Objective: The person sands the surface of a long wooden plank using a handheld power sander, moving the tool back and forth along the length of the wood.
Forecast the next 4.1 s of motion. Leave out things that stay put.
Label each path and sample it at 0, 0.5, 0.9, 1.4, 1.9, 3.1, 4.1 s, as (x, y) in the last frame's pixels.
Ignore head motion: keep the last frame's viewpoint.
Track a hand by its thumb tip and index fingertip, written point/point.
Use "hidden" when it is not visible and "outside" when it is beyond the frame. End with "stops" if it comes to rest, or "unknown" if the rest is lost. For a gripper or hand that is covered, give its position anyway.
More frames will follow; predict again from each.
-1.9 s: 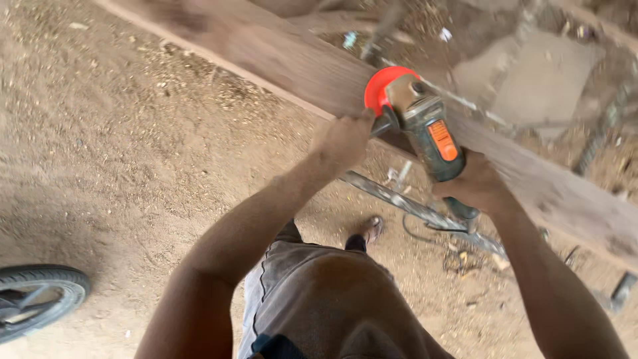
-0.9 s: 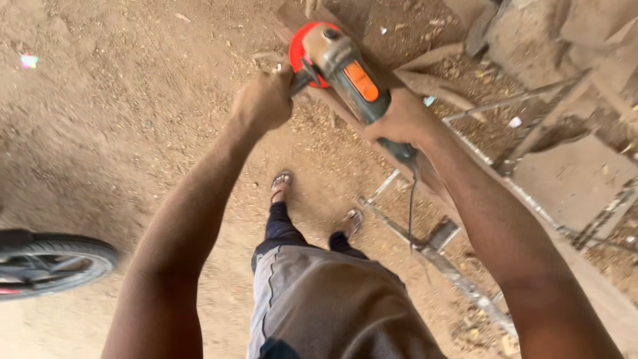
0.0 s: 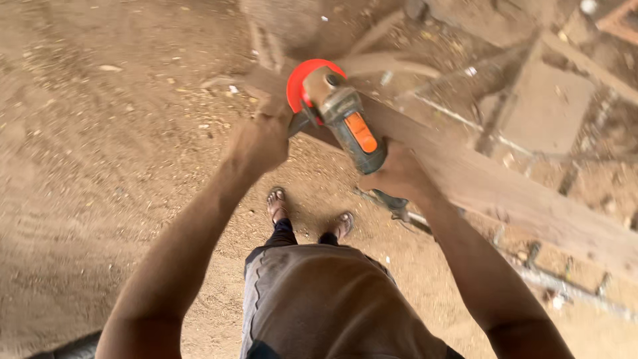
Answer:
power sander with red disc: (344, 120) (478, 179) (540, 231) (376, 139) (340, 128) (490, 231) (361, 147)
left hand: (282, 133)/(284, 115) (417, 178)/(421, 164) (496, 214)/(489, 203) (318, 166)/(316, 147) (280, 156)/(280, 150) (436, 228)/(432, 220) (303, 185)/(303, 169)
right hand: (366, 183)/(374, 157) (479, 242)/(486, 214) (519, 282)/(526, 266) (407, 195)/(408, 165) (374, 185)/(369, 149) (495, 285)/(499, 254) (399, 203)/(393, 164)

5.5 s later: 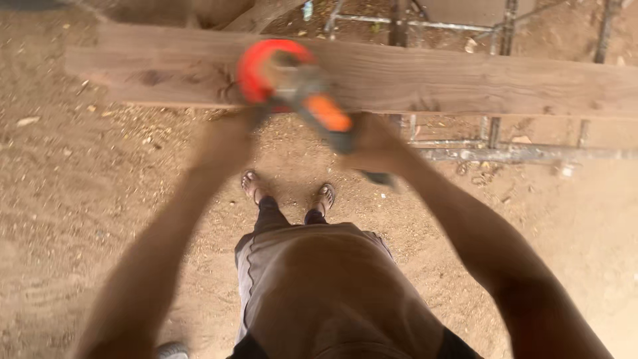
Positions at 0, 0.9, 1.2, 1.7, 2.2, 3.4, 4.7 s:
power sander with red disc: (309, 100) (518, 111) (578, 124) (453, 103) (323, 102) outside (620, 235)
left hand: (242, 130)/(264, 107) (462, 108)/(454, 101) (527, 112)/(523, 104) (395, 140)/(397, 120) (278, 149)/(268, 141) (623, 171)/(631, 161) (392, 119)/(390, 80)
right hand: (346, 167)/(348, 138) (516, 176)/(525, 156) (566, 181)/(571, 162) (481, 154)/(476, 121) (377, 165)/(377, 129) outside (606, 292)/(563, 238)

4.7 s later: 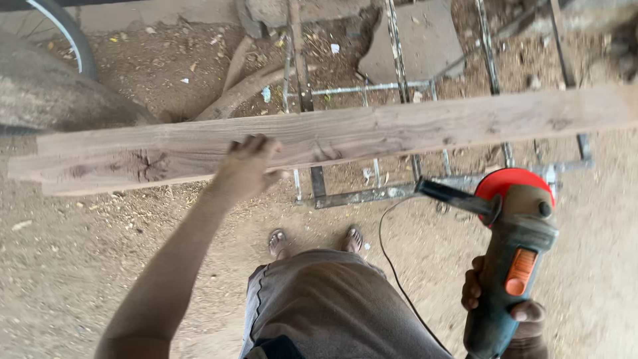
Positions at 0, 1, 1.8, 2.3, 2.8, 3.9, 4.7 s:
power sander with red disc: (516, 249) (502, 265) (441, 299) (462, 284) (463, 304) (471, 299) (446, 273)
long wooden plank: (407, 128) (411, 132) (417, 131) (425, 142) (418, 154) (410, 152) (413, 167)
left hand: (285, 175)/(277, 143) (241, 143)/(233, 124) (229, 135)/(256, 132) (246, 164)/(250, 150) (243, 180)/(248, 158) (246, 174)/(248, 117) (149, 142)/(137, 157)
right hand: (517, 312)/(474, 262) (478, 310)/(460, 264) (405, 329)/(406, 290) (425, 312)/(427, 274) (429, 336)/(427, 295) (435, 334)/(433, 290) (408, 321)/(405, 277)

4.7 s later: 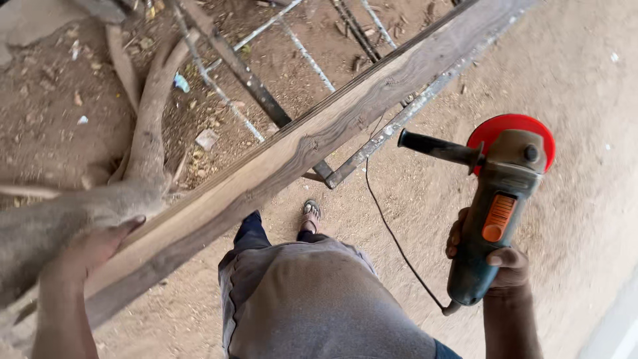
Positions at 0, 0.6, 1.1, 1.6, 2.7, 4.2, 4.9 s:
power sander with red disc: (501, 197) (526, 205) (549, 217) (519, 204) (271, 244) (109, 316) (181, 311)
long wooden plank: (387, 85) (402, 101) (369, 77) (381, 74) stops
left hand: (130, 226)/(128, 243) (157, 254)/(148, 255) (111, 221)/(100, 230) (290, 222)/(268, 203) (250, 307)/(241, 297) outside outside
right hand: (494, 257)/(463, 215) (525, 261)/(491, 225) (542, 272)/(510, 234) (532, 260)/(490, 223) (333, 265)/(295, 219) (218, 307)/(174, 267) (264, 311)/(223, 269)

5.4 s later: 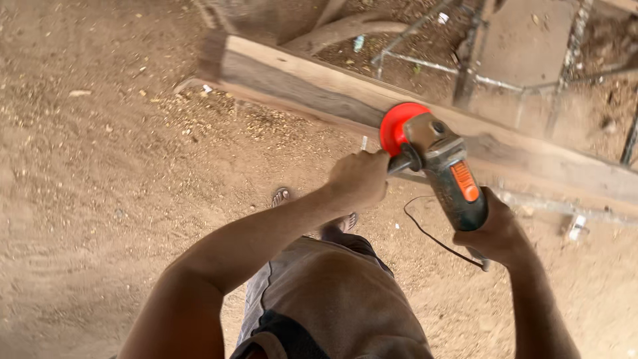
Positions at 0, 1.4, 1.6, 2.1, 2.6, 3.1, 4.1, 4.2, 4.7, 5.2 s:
power sander with red disc: (447, 168) (284, 73) (319, 94) (508, 162) (629, 211) (559, 175) (550, 169) (579, 177) outside outside
left hand: (382, 181)/(377, 170) (240, 122)/(227, 106) (270, 135)/(257, 124) (449, 183)/(448, 166) (572, 214)/(568, 206) (506, 208)/(499, 186) (492, 195)/(489, 175) (526, 200)/(521, 182) outside outside/(635, 215)
right hand: (458, 238)/(470, 196) (343, 139)/(338, 95) (374, 163)/(370, 120) (529, 231)/(535, 188) (626, 270)/(633, 235) (588, 227)/(582, 182) (580, 233)/(579, 188) (606, 240)/(606, 198) outside outside

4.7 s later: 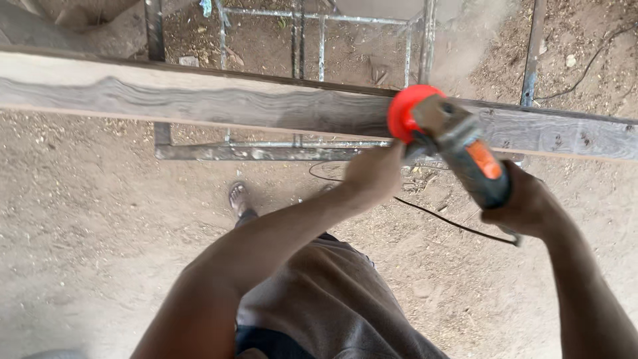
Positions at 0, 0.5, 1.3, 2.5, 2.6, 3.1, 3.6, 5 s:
power sander with red disc: (463, 148) (434, 135) (168, 86) (610, 167) (616, 167) (466, 125) (429, 129) outside
left hand: (396, 169)/(395, 156) (376, 179)/(371, 157) (161, 157)/(142, 139) (549, 191)/(544, 178) (557, 183)/(550, 175) (414, 172)/(405, 168) (377, 168)/(366, 156) outside
right hand: (485, 218)/(493, 171) (474, 194)/(472, 147) (260, 124)/(236, 76) (628, 229)/(630, 189) (627, 229)/(630, 187) (521, 182)/(510, 137) (487, 186)/(481, 142) outside

